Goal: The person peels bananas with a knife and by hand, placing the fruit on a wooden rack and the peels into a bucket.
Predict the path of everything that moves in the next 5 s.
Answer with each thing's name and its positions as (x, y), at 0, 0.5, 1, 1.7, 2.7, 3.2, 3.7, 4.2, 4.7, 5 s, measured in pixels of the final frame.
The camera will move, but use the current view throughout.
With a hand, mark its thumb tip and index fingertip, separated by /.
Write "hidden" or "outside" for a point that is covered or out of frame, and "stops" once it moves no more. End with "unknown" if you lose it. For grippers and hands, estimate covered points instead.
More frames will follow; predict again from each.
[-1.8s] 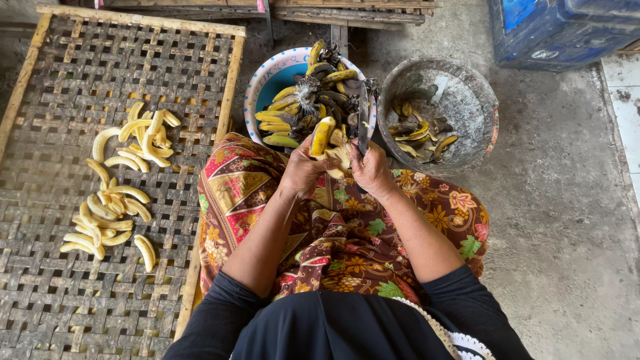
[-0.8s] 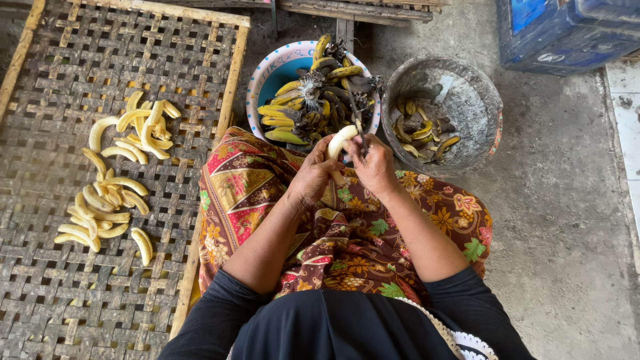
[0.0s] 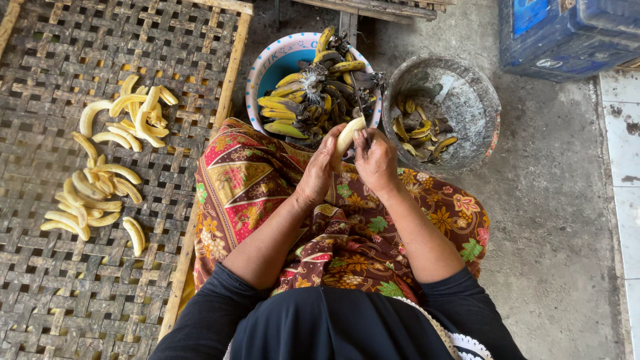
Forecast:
black-handled knife: (361, 122) (354, 179) (333, 177) (334, 180) hidden hidden hidden hidden (334, 106) (348, 91)
banana: (346, 137) (328, 138) (305, 136) (310, 143) (325, 158) (323, 164) (306, 160) (137, 127) (138, 133) (138, 133)
bunch of overripe bananas: (288, 118) (288, 118) (288, 118) (288, 118) (288, 118) (288, 118) (288, 118) (286, 127) (296, 130) (304, 126)
left hand: (330, 137)/(345, 126) (295, 123)/(330, 115) (306, 127)/(307, 123) (309, 130)/(310, 131) (300, 128)/(311, 130) (289, 140)/(310, 138) (309, 145)/(307, 147) (177, 106)/(167, 103) (286, 144)/(286, 135) (318, 161)/(308, 136)
right hand: (355, 133)/(357, 140) (351, 214)/(360, 213) (330, 189)/(335, 194) (332, 181)/(332, 170) (327, 172)/(320, 158) (321, 176)/(318, 161) (334, 142)/(336, 143) (310, 143)/(317, 123) (303, 130)/(316, 111) (316, 118)/(319, 105)

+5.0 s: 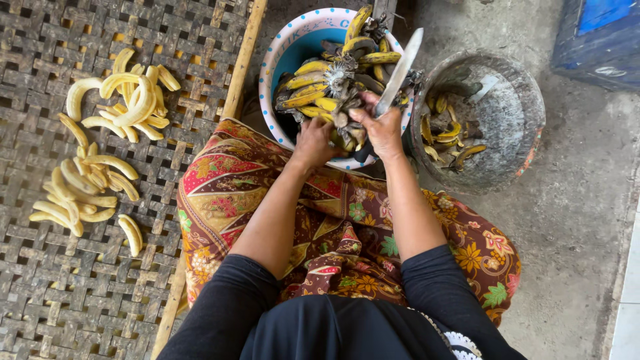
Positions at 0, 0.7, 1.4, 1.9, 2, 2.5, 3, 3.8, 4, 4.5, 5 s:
black-handled knife: (394, 85) (370, 94) (346, 115) (337, 145) (337, 146) (339, 130) (336, 138) (352, 150) (357, 169) (352, 176) (346, 120)
bunch of overripe bananas: (338, 124) (340, 117) (327, 109) (323, 122) (325, 123) (322, 123) (324, 125) (342, 121) (342, 119) (345, 115) (328, 113)
left hand: (345, 157)/(338, 126) (326, 112)/(331, 115) (314, 113)/(301, 94) (312, 112)/(292, 114) (310, 111)/(286, 112) (306, 113)/(304, 110) (313, 116)/(311, 114) (330, 113)/(332, 101) (328, 110)/(330, 100) (338, 117)/(338, 106) (316, 104)/(313, 98)
right hand: (352, 112)/(357, 95) (350, 141)/(360, 105) (348, 145)/(350, 148) (340, 161)/(350, 160) (337, 159)/(347, 153) (353, 171)/(354, 163) (348, 160)/(348, 165) (343, 144)/(346, 160) (336, 140)/(339, 149) (336, 149)/(337, 154) (342, 144)/(342, 141)

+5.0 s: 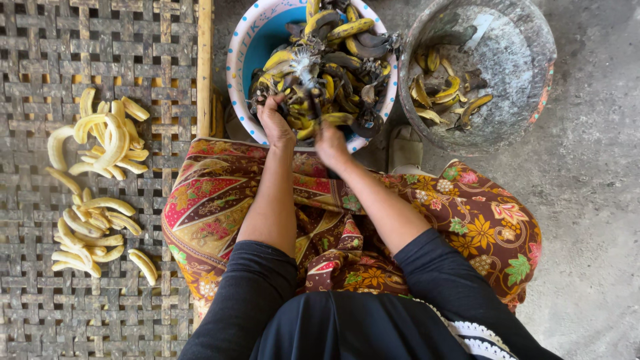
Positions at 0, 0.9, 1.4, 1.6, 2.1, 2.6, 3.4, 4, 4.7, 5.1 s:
black-handled knife: (317, 108) (355, 86) outside (377, 26) (366, 67) (354, 115) (351, 113) (360, 94) (398, 81) (348, 92)
bunch of overripe bananas: (292, 108) (286, 98) (277, 97) (271, 100) (277, 95) stops
banana: (328, 121) (328, 121) (328, 121) (328, 121) (322, 123) (317, 113) (330, 107) (333, 111) (309, 101) (322, 104)
left hand: (279, 100)/(276, 94) (309, 108)/(315, 116) (277, 106)/(258, 98) (267, 102)/(252, 94) (296, 117)/(284, 117) (331, 104)/(325, 97) (327, 121)/(320, 96) (339, 118)/(328, 97) (292, 84)/(290, 70) (309, 93)/(310, 81)
right hand: (319, 133)/(318, 130) (333, 113)/(333, 112) outside (365, 5)/(363, 14) (345, 131)/(347, 119) (342, 139)/(338, 133) (348, 122)/(351, 91) (369, 102)/(355, 102) (373, 105)/(368, 104) (341, 118)/(342, 118)

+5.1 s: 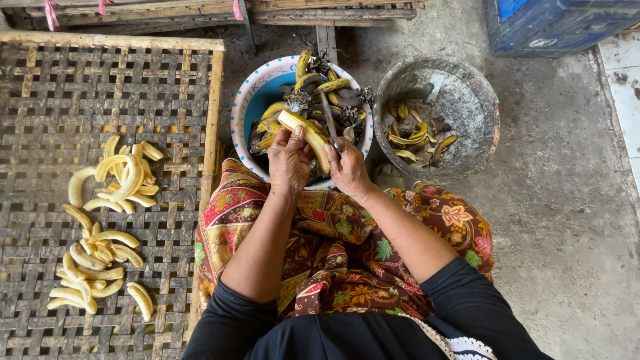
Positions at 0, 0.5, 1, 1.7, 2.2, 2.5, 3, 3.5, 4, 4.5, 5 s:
black-handled knife: (330, 125) (349, 123) (339, 123) (380, 107) (377, 117) (344, 118) (370, 119) (373, 126) (377, 133) (325, 127) (313, 160)
banana: (309, 135) (313, 138) (309, 144) (302, 141) (308, 157) (316, 166) (307, 162) (311, 160) (298, 154) (300, 159) (283, 149)
banana peel: hidden hidden hidden (338, 116) (401, 139) stops
left hand: (298, 127)/(299, 119) (297, 128)/(303, 120) (328, 141)/(318, 132) (319, 157)/(312, 122) (294, 129)/(325, 137) (298, 130)/(334, 141) (280, 125)/(329, 140) (288, 128)/(329, 128) (269, 123)/(320, 126) (272, 126)/(321, 131) (253, 123)/(302, 124)
right hand: (326, 145)/(327, 147) (333, 144)/(329, 145) (330, 146)/(332, 145) (359, 125)/(355, 129) (357, 130)/(356, 126) (326, 135)/(328, 124) (341, 146)/(343, 142) (320, 143)/(328, 142) (349, 172)/(355, 171) (317, 142)/(320, 141) (315, 182)/(318, 177)

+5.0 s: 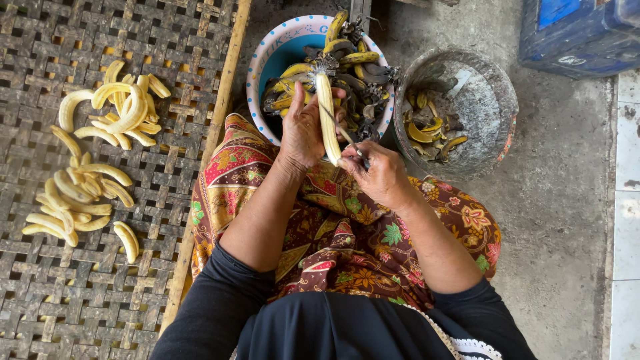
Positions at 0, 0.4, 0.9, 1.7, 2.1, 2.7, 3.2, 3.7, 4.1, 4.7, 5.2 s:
black-handled knife: (346, 137) (362, 121) (337, 156) (325, 167) (339, 135) (325, 163) (339, 146) (505, 93) (529, 102) (527, 98) (419, 98)
banana: (327, 118) (327, 125) (324, 123) (316, 117) (325, 127) (321, 118) (327, 127) (332, 131) (342, 131) (349, 131) (358, 136)
left hand: (291, 83)/(342, 95) (305, 84)/(348, 101) (326, 100)/(344, 90) (322, 97)/(336, 88) (314, 90)/(352, 100) (311, 90)/(339, 93) (321, 96)/(351, 100) (309, 87)/(357, 107) (311, 87)/(362, 107) (317, 88)/(367, 105) (335, 99)/(376, 115)
right hand: (343, 160)/(347, 156) (352, 138)/(353, 137) (341, 164)/(345, 156) (344, 178)/(327, 153) (356, 153)/(346, 130) (346, 175)/(332, 147) (351, 160)/(342, 137) (502, 97)/(497, 80) (518, 110)/(529, 98) (514, 121)/(512, 122) (386, 114)/(387, 106)

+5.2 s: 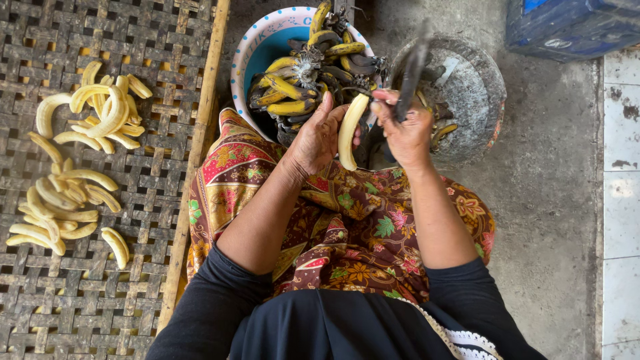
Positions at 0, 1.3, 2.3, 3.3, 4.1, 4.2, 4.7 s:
black-handled knife: (408, 90) (409, 97) (385, 98) (381, 118) (392, 95) (392, 94) (411, 137)
banana: (348, 130) (357, 131) (354, 116) (341, 104) (354, 129) (352, 128) (338, 121)
left hand: (324, 93)/(365, 108) (340, 105)/(370, 106) (352, 115)/(363, 90) (349, 118)/(342, 87) (356, 127)/(362, 99) (353, 123)/(361, 99) (332, 109)/(339, 91)
right hand: (376, 107)/(376, 98) (385, 114)/(386, 100) (394, 118)/(390, 88) (385, 124)/(376, 101) (367, 115)/(372, 114) (364, 121)/(367, 121) (389, 176)/(391, 171)

